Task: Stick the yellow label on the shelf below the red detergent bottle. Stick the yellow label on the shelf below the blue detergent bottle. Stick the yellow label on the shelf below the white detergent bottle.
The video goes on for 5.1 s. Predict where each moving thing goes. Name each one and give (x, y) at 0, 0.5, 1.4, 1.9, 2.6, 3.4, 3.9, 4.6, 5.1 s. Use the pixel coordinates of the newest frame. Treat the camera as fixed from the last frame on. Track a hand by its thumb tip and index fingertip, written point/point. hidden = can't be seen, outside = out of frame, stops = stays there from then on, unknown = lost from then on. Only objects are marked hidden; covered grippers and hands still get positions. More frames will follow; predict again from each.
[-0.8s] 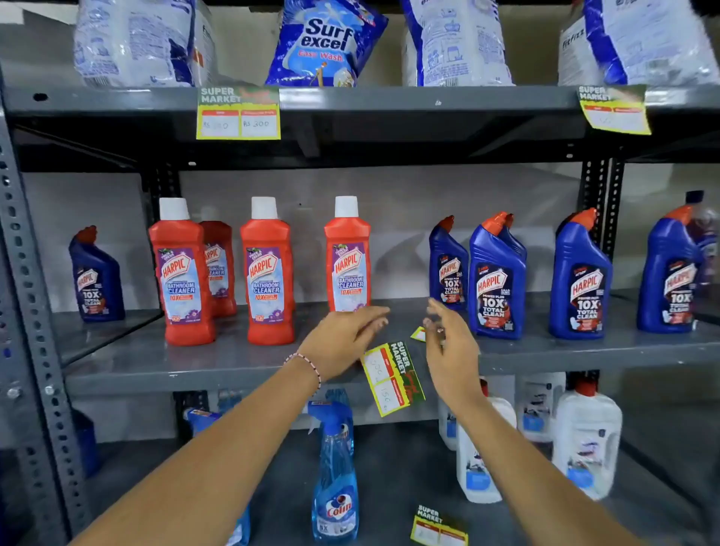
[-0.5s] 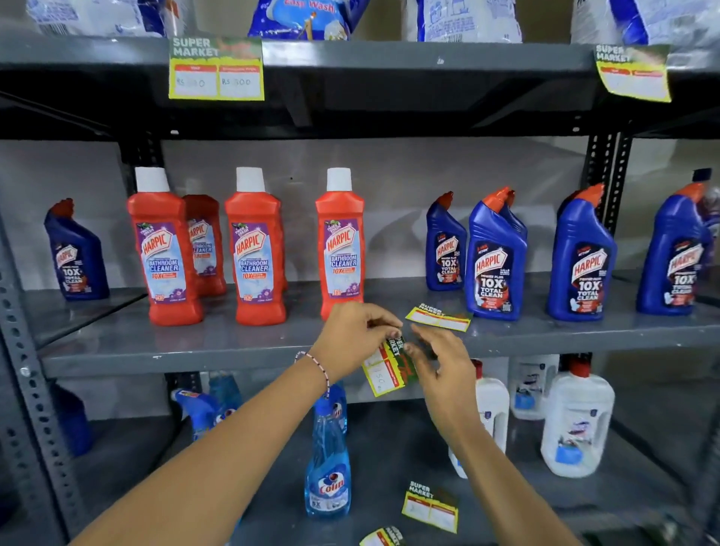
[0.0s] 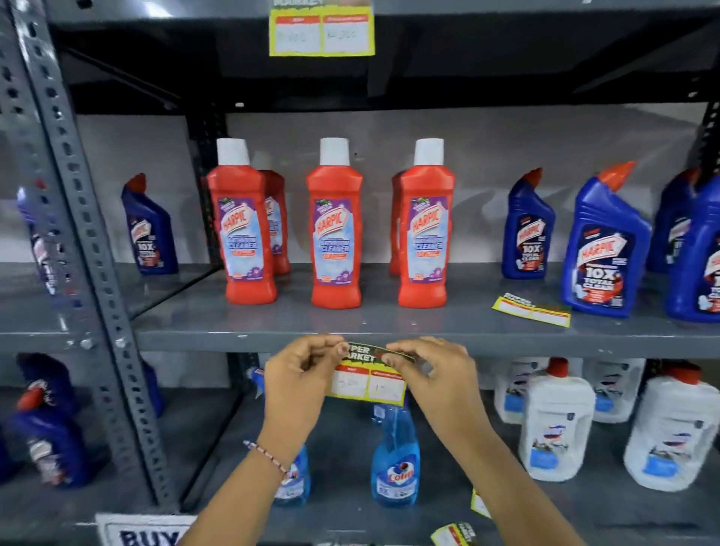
yellow supermarket price label: (369, 376) (311, 363) stops
yellow supermarket price label: (532, 311) (532, 311) (525, 307) (566, 313) (687, 367) (679, 371) stops
yellow supermarket price label: (453, 536) (453, 536) (453, 536) (453, 536) (453, 536) (453, 536) outside outside outside
left hand: (341, 350)/(342, 344) (287, 340)/(281, 341) (504, 291)/(502, 283) (558, 305)/(558, 293) (708, 342)/(687, 356) (558, 468)/(559, 460) (472, 526)/(473, 523) outside (313, 536)/(307, 541)
right hand: (386, 357)/(387, 352) (323, 343)/(323, 342) (558, 317)/(544, 301) (602, 318)/(620, 286) outside (621, 445)/(629, 437) outside/(493, 539) outside (339, 540)/(348, 541)

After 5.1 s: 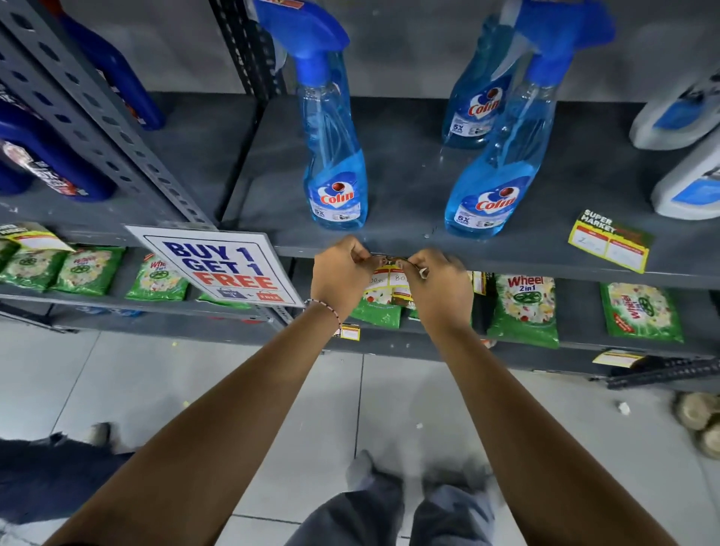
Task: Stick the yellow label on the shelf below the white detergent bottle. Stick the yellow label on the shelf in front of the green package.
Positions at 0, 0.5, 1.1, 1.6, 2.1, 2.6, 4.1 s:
yellow supermarket price label: (389, 280) (408, 277) (390, 273) stops
yellow supermarket price label: (610, 241) (610, 241) (617, 239) (655, 271) outside outside outside
left hand: (375, 258)/(368, 262) (383, 268)/(389, 264) (598, 217)/(593, 205) (641, 246)/(637, 244) outside outside (359, 257)/(352, 259)
right hand: (405, 263)/(415, 264) (427, 259)/(443, 260) (653, 244)/(666, 229) (672, 267)/(682, 240) outside outside (419, 259)/(422, 260)

